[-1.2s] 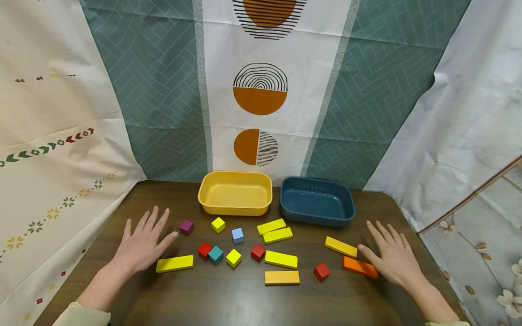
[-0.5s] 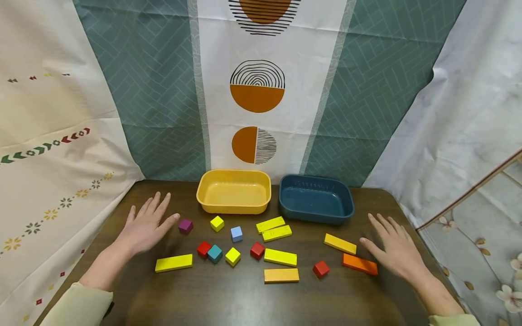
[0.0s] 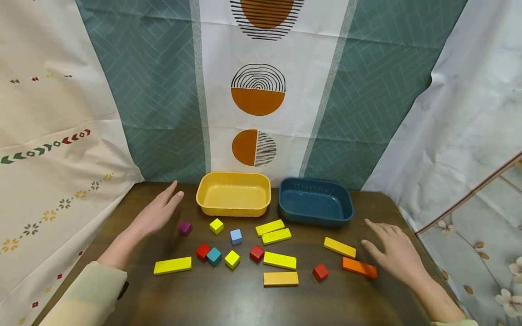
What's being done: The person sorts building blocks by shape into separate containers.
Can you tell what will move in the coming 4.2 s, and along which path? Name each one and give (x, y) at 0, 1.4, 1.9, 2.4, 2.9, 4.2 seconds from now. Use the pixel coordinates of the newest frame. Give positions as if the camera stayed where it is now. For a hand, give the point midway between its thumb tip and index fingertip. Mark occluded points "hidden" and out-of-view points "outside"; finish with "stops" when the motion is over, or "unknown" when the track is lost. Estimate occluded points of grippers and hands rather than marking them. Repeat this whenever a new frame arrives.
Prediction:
left hand: (176, 186) (196, 183) stops
right hand: (362, 232) (362, 262) (362, 267) (359, 268) stops

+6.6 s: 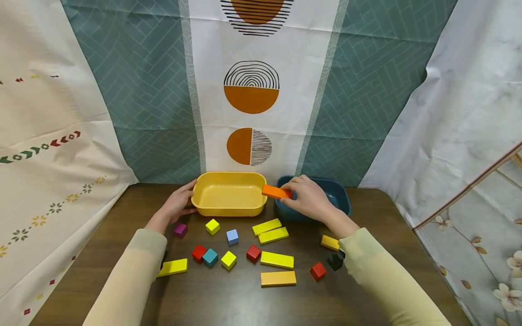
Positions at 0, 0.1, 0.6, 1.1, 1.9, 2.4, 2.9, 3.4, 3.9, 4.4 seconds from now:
orange flat rectangular block: (277, 193) (273, 192) (261, 189) (247, 189) (244, 205) stops
right hand: (279, 197) (276, 196) (263, 192) (250, 192) (249, 185) (262, 182) (288, 189) (315, 205) (337, 215) (347, 224)

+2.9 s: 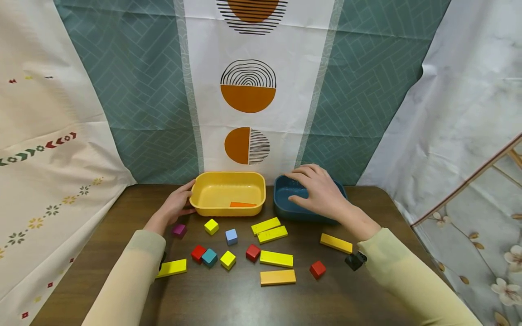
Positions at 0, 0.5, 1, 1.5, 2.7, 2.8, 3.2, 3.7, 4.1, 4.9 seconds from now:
right hand: (286, 187) (313, 204) (335, 213) (345, 222) (344, 244) (343, 244) stops

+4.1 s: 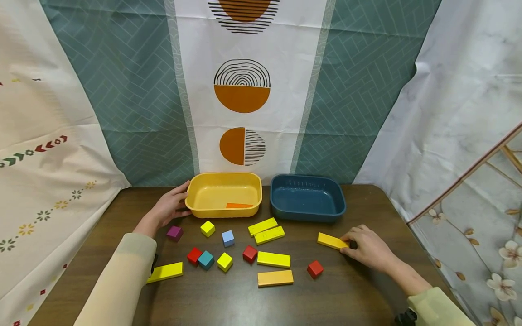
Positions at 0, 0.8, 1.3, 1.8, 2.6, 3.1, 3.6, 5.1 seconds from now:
golden-yellow flat rectangular block: (333, 242) (332, 242) (329, 226) (317, 210) (288, 194) (271, 189) (258, 186) (241, 197)
right hand: (339, 248) (338, 247) (337, 230) (324, 214) (294, 198) (277, 193) (264, 189) (250, 186)

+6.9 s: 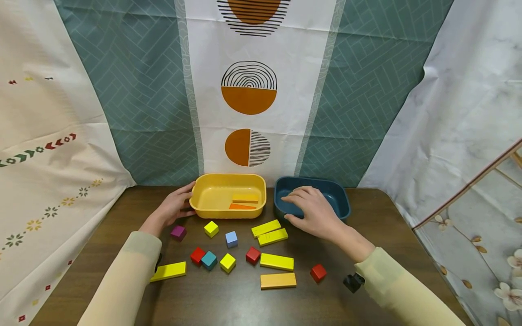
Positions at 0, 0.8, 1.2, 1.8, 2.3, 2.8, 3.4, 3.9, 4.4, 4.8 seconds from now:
bright yellow flat rectangular block: (277, 262) (277, 262) (277, 262) (277, 262) (277, 262) (277, 262) (277, 261) (277, 261) (279, 253) (279, 232)
right hand: (281, 209) (284, 229) (284, 243) (283, 260) (280, 264) (278, 265) (279, 266) (278, 266) (282, 256) (281, 236)

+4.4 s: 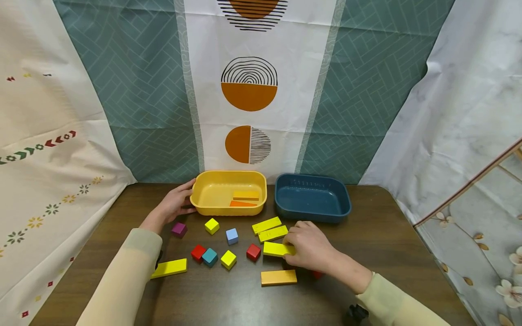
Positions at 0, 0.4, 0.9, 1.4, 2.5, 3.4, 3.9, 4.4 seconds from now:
bright yellow flat rectangular block: (280, 250) (279, 229) (271, 210) (260, 191) (244, 179) (243, 179) (245, 201) (245, 201)
right hand: (282, 253) (281, 233) (275, 213) (264, 194) (247, 180) (244, 180) (248, 175) (252, 179)

